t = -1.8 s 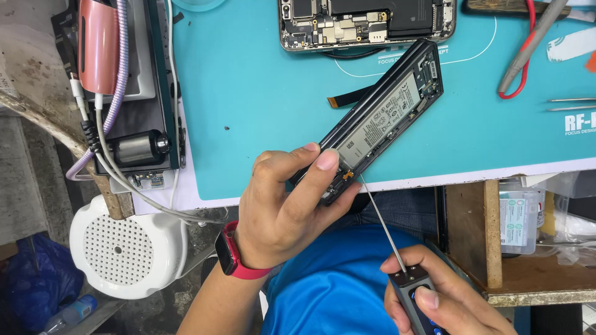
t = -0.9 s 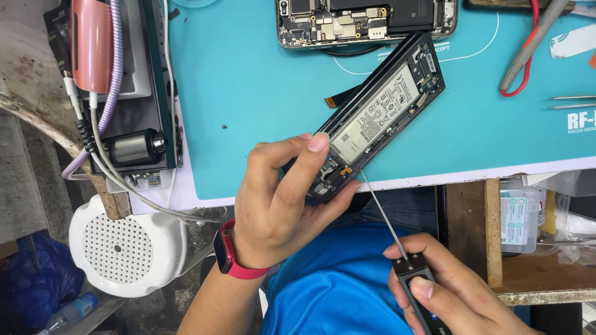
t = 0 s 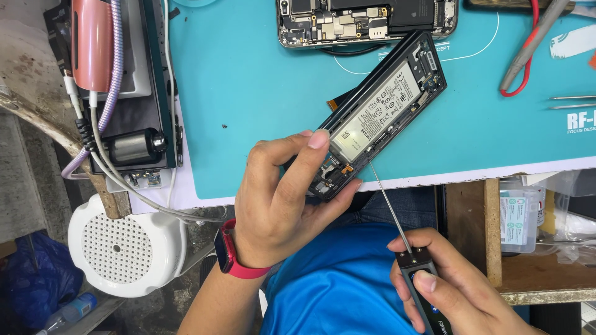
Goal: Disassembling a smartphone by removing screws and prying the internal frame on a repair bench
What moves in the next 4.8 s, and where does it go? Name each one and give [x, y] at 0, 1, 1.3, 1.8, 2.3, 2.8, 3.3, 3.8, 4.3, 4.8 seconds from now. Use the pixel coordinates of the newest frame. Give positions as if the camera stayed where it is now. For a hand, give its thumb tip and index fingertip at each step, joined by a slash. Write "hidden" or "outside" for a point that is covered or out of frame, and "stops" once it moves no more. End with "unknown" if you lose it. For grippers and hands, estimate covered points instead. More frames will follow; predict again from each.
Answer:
opened black smartphone with white battery: [369, 118] [368, 118] [371, 117] [366, 117] [367, 116] [366, 117] [368, 117] [369, 117] [369, 118] [356, 120]
black electric screwdriver with long metal shaft: [418, 271] [418, 271] [425, 266] [426, 269] [417, 265] [423, 263] [418, 266] [417, 266] [418, 264] [459, 256]
left hand: [354, 174]/[317, 142] [355, 174]/[314, 138] [354, 177]/[314, 137] [351, 175]/[306, 137] [354, 173]/[314, 137] [355, 172]/[315, 136] [355, 173]/[316, 137] [355, 172]/[317, 138] [355, 172]/[317, 138] [344, 173]/[305, 132]
right hand: [420, 275]/[389, 253] [420, 276]/[390, 252] [425, 267]/[398, 247] [419, 268]/[394, 250] [417, 266]/[391, 244] [423, 265]/[396, 243] [417, 269]/[391, 247] [417, 268]/[391, 246] [418, 266]/[392, 244] [464, 269]/[434, 228]

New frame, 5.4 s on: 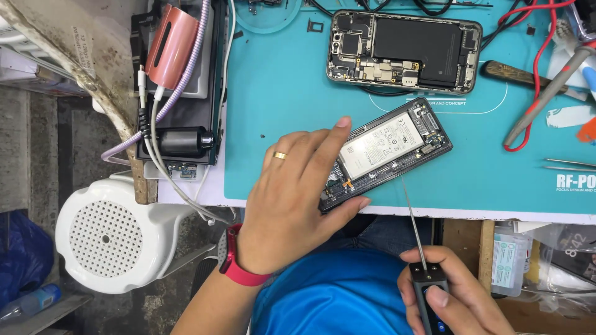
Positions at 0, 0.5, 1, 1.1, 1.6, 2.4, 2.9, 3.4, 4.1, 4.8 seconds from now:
opened black smartphone with white battery: [374, 154] [374, 156] [374, 154] [373, 155] [373, 156] [376, 156] [378, 162] stops
black electric screwdriver with long metal shaft: [430, 286] [440, 296] outside outside [595, 269] outside [493, 321] [408, 302] [407, 301] [410, 297]
left hand: [368, 200]/[343, 123] [366, 199]/[351, 136] [364, 194]/[348, 131] [363, 195]/[347, 132] [366, 195]/[346, 132] [368, 195]/[346, 132] [364, 198]/[357, 150] [366, 199]/[353, 151] [368, 200]/[349, 150] [368, 200]/[349, 159]
right hand: [431, 290]/[403, 259] [446, 307]/[413, 272] [587, 277]/outside [578, 279]/outside [570, 283]/outside [574, 289]/outside outside/[450, 293] [394, 315]/[374, 275] [393, 311]/[374, 271] [398, 307]/[379, 266]

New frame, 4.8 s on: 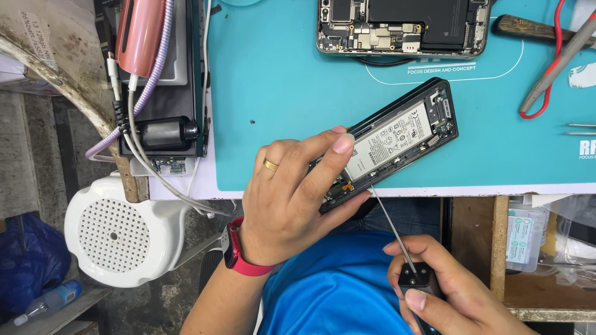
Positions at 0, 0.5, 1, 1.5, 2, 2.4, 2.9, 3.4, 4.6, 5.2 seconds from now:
black electric screwdriver with long metal shaft: [419, 283] [419, 284] [419, 286] [419, 285] [419, 281] [419, 282] [421, 281] [421, 280] [429, 277] [462, 331]
left hand: [370, 185]/[344, 142] [370, 183]/[343, 144] [371, 185]/[345, 159] [370, 184]/[343, 158] [369, 185]/[340, 154] [369, 183]/[340, 154] [369, 184]/[340, 153] [370, 185]/[342, 153] [372, 188]/[340, 143] [377, 276]/[372, 284]
right hand: [407, 294]/[386, 252] [408, 297]/[387, 256] [410, 298]/[387, 259] [409, 296]/[388, 256] [409, 290]/[387, 251] [408, 290]/[386, 251] [411, 290]/[387, 249] [412, 291]/[388, 250] [422, 288]/[399, 244] outside/[418, 322]

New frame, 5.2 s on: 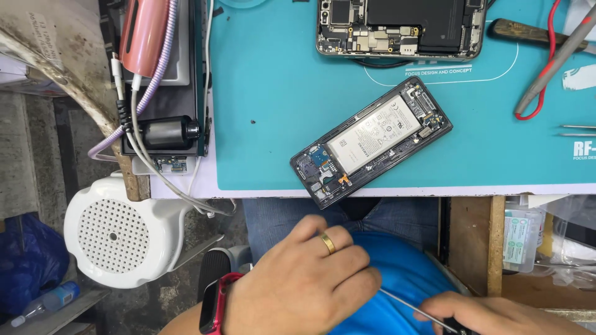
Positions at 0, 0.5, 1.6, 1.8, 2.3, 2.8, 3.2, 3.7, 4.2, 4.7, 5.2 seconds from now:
opened black smartphone with white battery: [371, 142] [371, 142] [371, 151] [377, 163] [371, 170] [364, 168] stops
black electric screwdriver with long metal shaft: [456, 328] hidden [425, 296] [441, 297] [471, 196] [445, 188] [449, 181] [447, 166] stops
left hand: [370, 270]/[365, 279] [342, 296]/[327, 291] [347, 205]/[308, 145] [358, 226]/[290, 138] [334, 221]/[282, 117] [330, 219]/[288, 118] [329, 220]/[289, 120] stops

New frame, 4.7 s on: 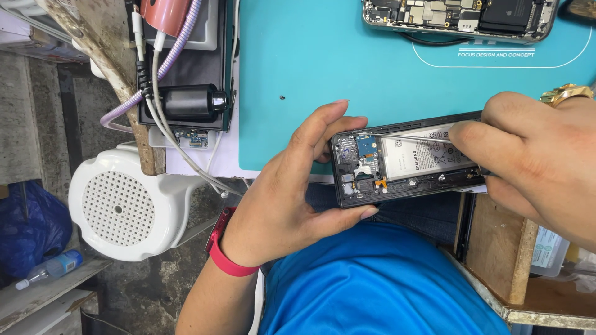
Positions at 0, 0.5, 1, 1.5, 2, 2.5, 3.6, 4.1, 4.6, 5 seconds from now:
opened black smartphone with white battery: [416, 158] [418, 158] [418, 158] [419, 158] [419, 159] [417, 159] [419, 160] [423, 159] [431, 148] [430, 149]
black electric screwdriver with long metal shaft: [489, 161] [492, 161] [493, 160] [491, 157] [485, 157] [492, 156] [492, 160] [502, 163] [590, 246] [588, 290]
left hand: [374, 212]/[342, 104] [373, 212]/[342, 104] [374, 213]/[343, 106] [374, 214]/[343, 106] [374, 214]/[344, 106] [373, 213]/[342, 106] [375, 216]/[346, 110] [380, 216]/[348, 108] [358, 135]/[372, 106] [371, 118]/[393, 88]
right hand: [497, 178]/[465, 130] [503, 178]/[472, 127] [503, 173]/[475, 128] [498, 166]/[473, 126] [487, 167]/[467, 130] [500, 174]/[470, 126] [506, 173]/[479, 131] [512, 184]/[480, 130] [564, 250]/[565, 221] [558, 291]/[559, 260]

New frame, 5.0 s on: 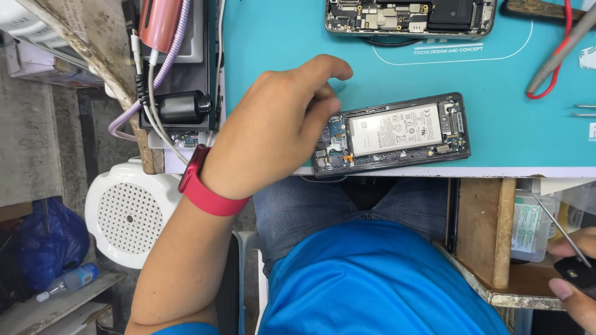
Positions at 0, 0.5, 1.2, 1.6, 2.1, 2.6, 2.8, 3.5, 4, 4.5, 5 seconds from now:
opened black smartphone with white battery: [387, 134] [387, 134] [397, 132] [398, 128] [399, 126] stops
black electric screwdriver with long metal shaft: [579, 273] outside [437, 278] [425, 273] [425, 269] [426, 268] [424, 268] [426, 268] [426, 269] [427, 268] [429, 264]
left hand: [331, 107]/[346, 79] [286, 107]/[320, 81] [381, 167]/[367, 92] [385, 160]/[366, 90] [386, 159]/[367, 99] [386, 159]/[368, 100] [385, 157]/[367, 103] [386, 157]/[367, 116] [388, 158]/[363, 119] [382, 158]/[364, 121] [381, 157]/[361, 116]
right hand: [550, 276]/[549, 245] [580, 311]/[571, 266] [427, 286]/[403, 256] [421, 283]/[393, 245] [417, 278]/[394, 243] [419, 278]/[395, 243] [418, 278]/[394, 243] [419, 277]/[396, 246] [419, 276]/[398, 247] [422, 276]/[400, 245] [423, 270]/[402, 243]

